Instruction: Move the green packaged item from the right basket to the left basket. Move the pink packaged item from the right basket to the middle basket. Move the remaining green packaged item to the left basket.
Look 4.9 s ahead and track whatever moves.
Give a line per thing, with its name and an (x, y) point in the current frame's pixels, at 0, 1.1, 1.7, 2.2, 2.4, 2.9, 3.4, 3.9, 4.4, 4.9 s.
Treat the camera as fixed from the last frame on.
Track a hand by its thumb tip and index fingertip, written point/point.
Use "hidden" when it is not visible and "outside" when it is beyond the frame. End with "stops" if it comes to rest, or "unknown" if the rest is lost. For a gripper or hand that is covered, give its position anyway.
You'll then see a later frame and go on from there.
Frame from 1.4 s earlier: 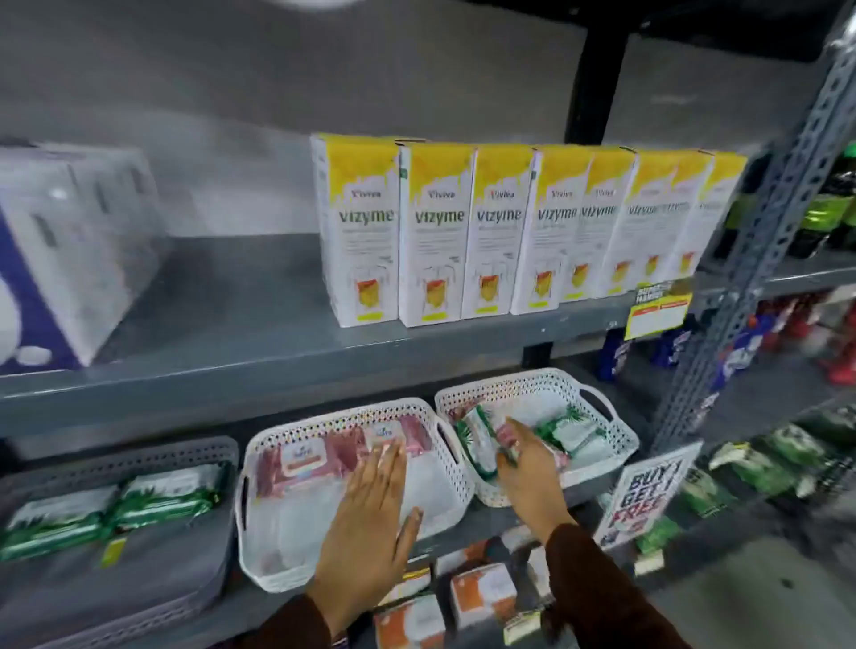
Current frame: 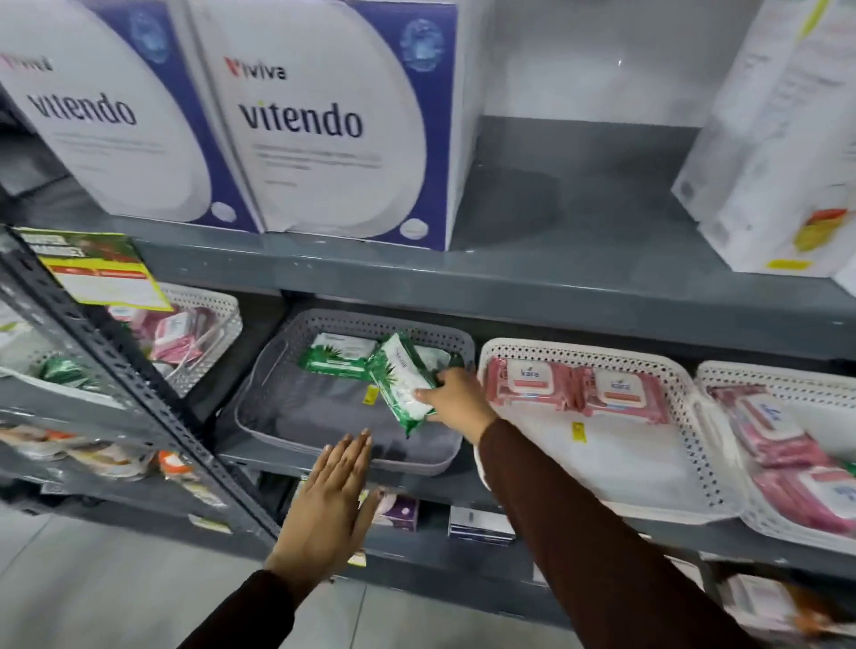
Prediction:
green wipes pack: (401, 381) (421, 402) stops
green wipes pack: outside outside outside outside outside outside outside outside (660, 379) (332, 359)
pink Kara wipes pack: (816, 495) (818, 493) (746, 419) (648, 444) stops
pink Kara wipes pack: (765, 426) (765, 426) (765, 426) (765, 426) (753, 410) (650, 371) (563, 417) stops
left hand: (378, 491)/(369, 443) (672, 551)/(656, 492) (628, 537)/(621, 487) (664, 544)/(648, 486) (687, 546)/(665, 488) (589, 531)/(578, 476) (641, 553)/(616, 488) (739, 577)/(707, 504) (513, 499)/(482, 447) (321, 468)/(306, 439)
right hand: (416, 394)/(429, 392) (793, 507)/(817, 491) (705, 455)/(732, 387) (742, 421)/(732, 416) (750, 440)/(799, 421) (649, 411)/(674, 375) (657, 403)/(655, 391) (830, 468)/(854, 470) (633, 394)/(641, 370) (340, 401)/(338, 375)

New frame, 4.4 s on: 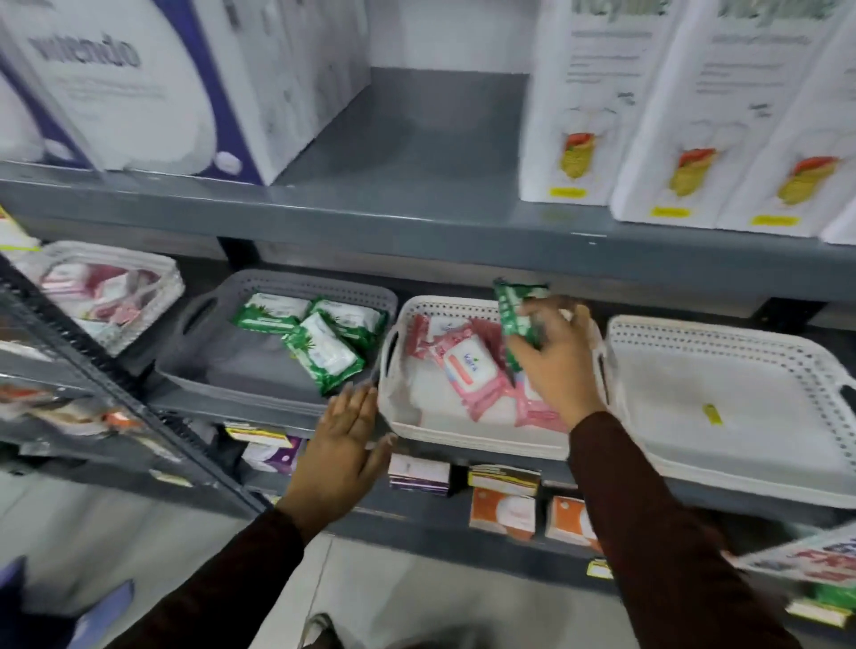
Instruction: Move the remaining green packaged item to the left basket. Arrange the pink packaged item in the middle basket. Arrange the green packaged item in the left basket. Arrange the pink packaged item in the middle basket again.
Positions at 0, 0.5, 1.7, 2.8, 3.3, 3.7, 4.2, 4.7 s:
green wipes pack: (322, 352) (322, 352) (322, 352) (297, 337) (302, 351) (297, 351) (319, 357) (319, 357)
green wipes pack: (519, 318) (232, 308) (248, 337) (258, 342) (256, 350) (264, 349) (247, 348) (247, 348)
pink Kara wipes pack: (536, 399) (536, 399) (526, 399) (509, 380) stops
pink Kara wipes pack: (469, 368) (469, 368) (453, 407) (463, 380) stops
left hand: (392, 433)/(376, 390) (213, 406)/(216, 385) (438, 418)/(451, 372) (238, 350)/(264, 324) (238, 352)/(263, 329) (269, 312)/(274, 285) (297, 311)/(296, 281) (454, 340)/(448, 309)
right hand: (511, 337)/(520, 314) (250, 351)/(251, 327) (529, 423)/(528, 374) (293, 351)/(315, 319) (327, 368)/(296, 338) (292, 315)/(310, 289) (318, 303)/(337, 280) (513, 344)/(526, 318)

